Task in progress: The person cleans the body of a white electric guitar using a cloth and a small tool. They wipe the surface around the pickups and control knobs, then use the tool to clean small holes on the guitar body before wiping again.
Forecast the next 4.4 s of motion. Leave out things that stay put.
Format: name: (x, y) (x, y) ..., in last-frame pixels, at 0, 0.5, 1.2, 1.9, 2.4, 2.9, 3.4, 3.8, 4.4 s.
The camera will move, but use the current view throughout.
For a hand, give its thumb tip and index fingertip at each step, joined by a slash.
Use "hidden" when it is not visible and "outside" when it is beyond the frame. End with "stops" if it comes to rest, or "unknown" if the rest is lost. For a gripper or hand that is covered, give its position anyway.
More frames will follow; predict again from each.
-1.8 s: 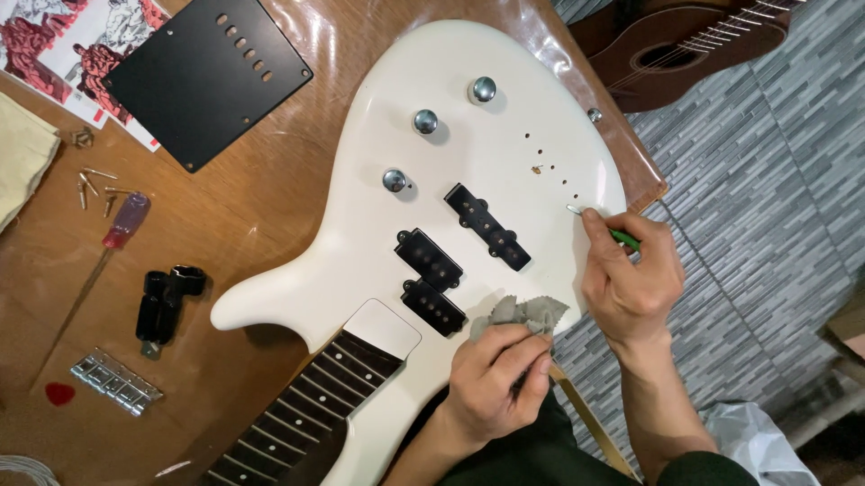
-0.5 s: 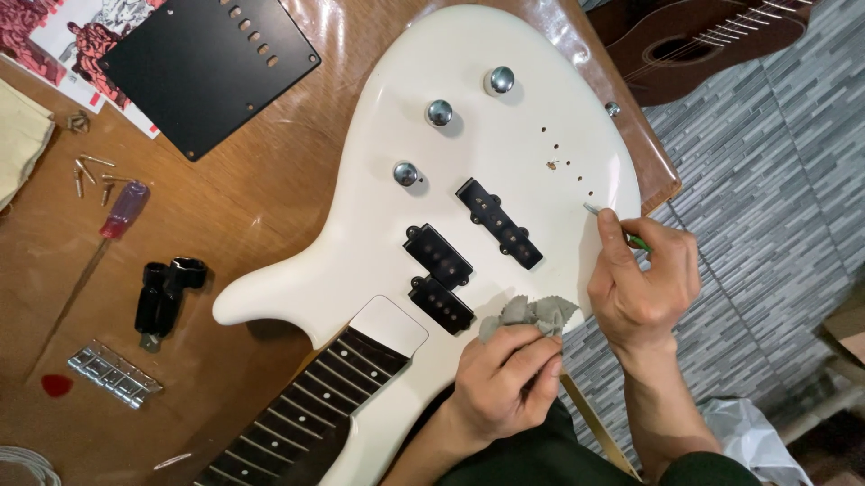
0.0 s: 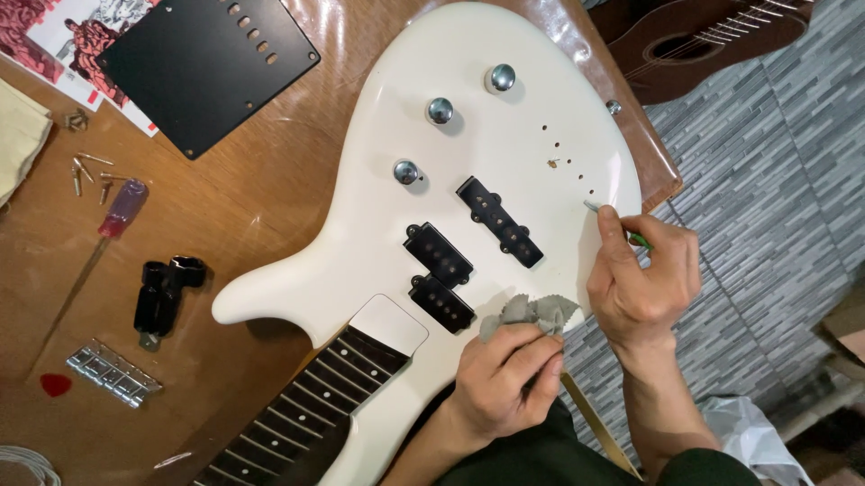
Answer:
small green-handled tool: (631, 236) (633, 238) (630, 235) (623, 232) (615, 240) (628, 242) (592, 256) stops
right hand: (617, 217)/(604, 210) (620, 218)/(604, 210) (622, 217)/(601, 209) (615, 217)/(597, 209) (603, 220)/(587, 216) (622, 219)/(599, 207) (600, 233)/(588, 217) stops

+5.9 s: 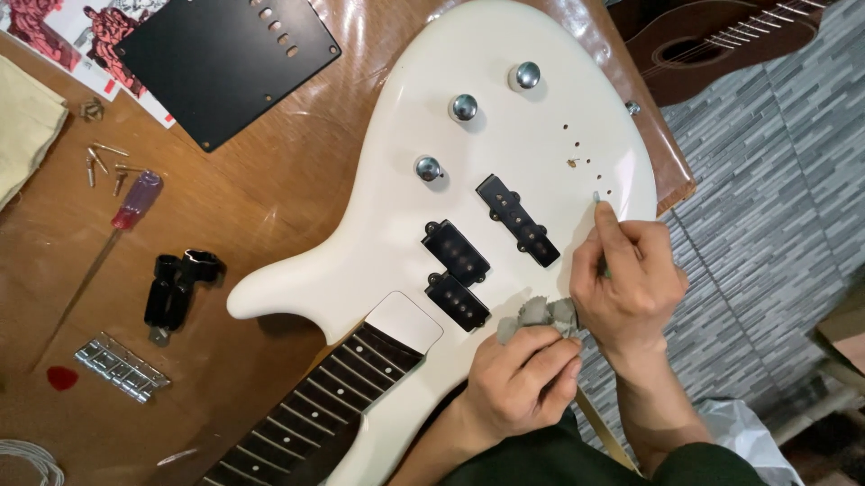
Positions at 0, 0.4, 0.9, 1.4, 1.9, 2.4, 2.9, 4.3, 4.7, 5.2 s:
small green-handled tool: (605, 257) (606, 253) (607, 257) (607, 259) (608, 260) (607, 260) (608, 259) (610, 258) (610, 254) (639, 224)
right hand: (611, 220)/(601, 204) (613, 219)/(603, 203) (614, 217)/(602, 203) (616, 221)/(603, 203) (617, 219)/(604, 203) (618, 223)/(602, 203) (617, 219)/(603, 205) (612, 219)/(603, 206) (610, 218)/(604, 206) (629, 203)/(617, 197)

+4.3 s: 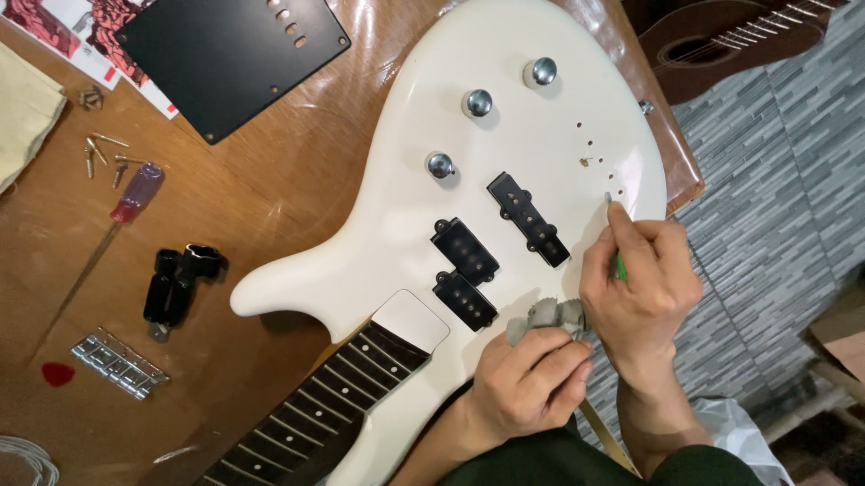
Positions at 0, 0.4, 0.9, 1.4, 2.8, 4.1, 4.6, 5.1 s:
small green-handled tool: (620, 258) (620, 254) (650, 225) (651, 224) (668, 233) stops
right hand: (623, 219)/(615, 206) (621, 217)/(615, 206) (640, 203)/(628, 196) (643, 202)/(630, 195) (647, 212)/(627, 204) stops

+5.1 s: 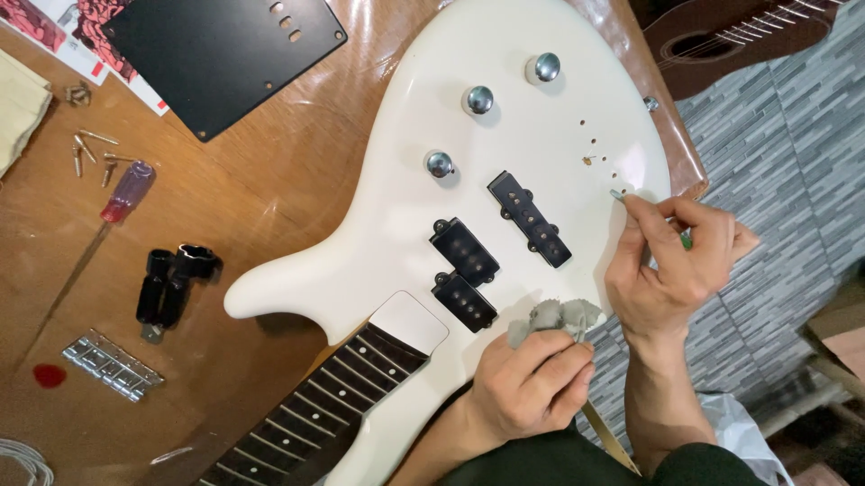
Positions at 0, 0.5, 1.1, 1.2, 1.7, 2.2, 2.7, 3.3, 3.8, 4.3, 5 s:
small green-handled tool: (673, 234) (672, 232) (663, 228) (659, 224) (656, 225) (658, 223) (659, 208) (545, 372) (529, 395) (559, 359) hidden
grey cleaning cloth: (560, 319) (559, 317) (559, 319) (558, 319) (558, 317) (559, 318) (555, 315) (556, 335) (642, 234) (555, 146) (584, 175)
left hand: (587, 366)/(588, 348) (587, 367)/(590, 348) (586, 367)/(589, 348) (586, 368)/(588, 348) (586, 368)/(587, 348) (586, 368)/(588, 349) (584, 371)/(585, 344) (521, 357)/(559, 342) (517, 378)/(544, 365) (541, 372)/(560, 374) (541, 366)/(553, 364)
right hand: (653, 213)/(625, 201) (655, 212)/(625, 200) (643, 208)/(616, 191) (645, 208)/(612, 188) (647, 214)/(608, 189) (644, 208)/(610, 187) (639, 193)/(622, 182) (561, 364)/(571, 322) (643, 274)/(653, 256) (548, 180)/(541, 171) (565, 199)/(559, 191)

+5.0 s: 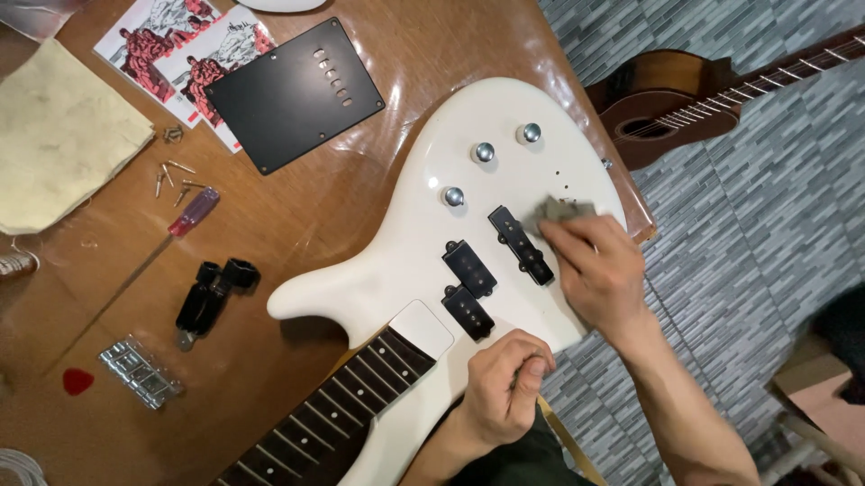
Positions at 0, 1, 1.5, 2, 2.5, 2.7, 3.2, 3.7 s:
grey cleaning cloth: (564, 212) (555, 199) (540, 188) (577, 242) (496, 170) (501, 164) (546, 232) (559, 244)
right hand: (550, 230)/(545, 224) (546, 216)/(537, 208) (541, 200)/(531, 192) (564, 262)/(562, 249) (499, 186)/(485, 170) (522, 183)/(499, 168) (558, 260)/(539, 238) (571, 274)/(552, 252)

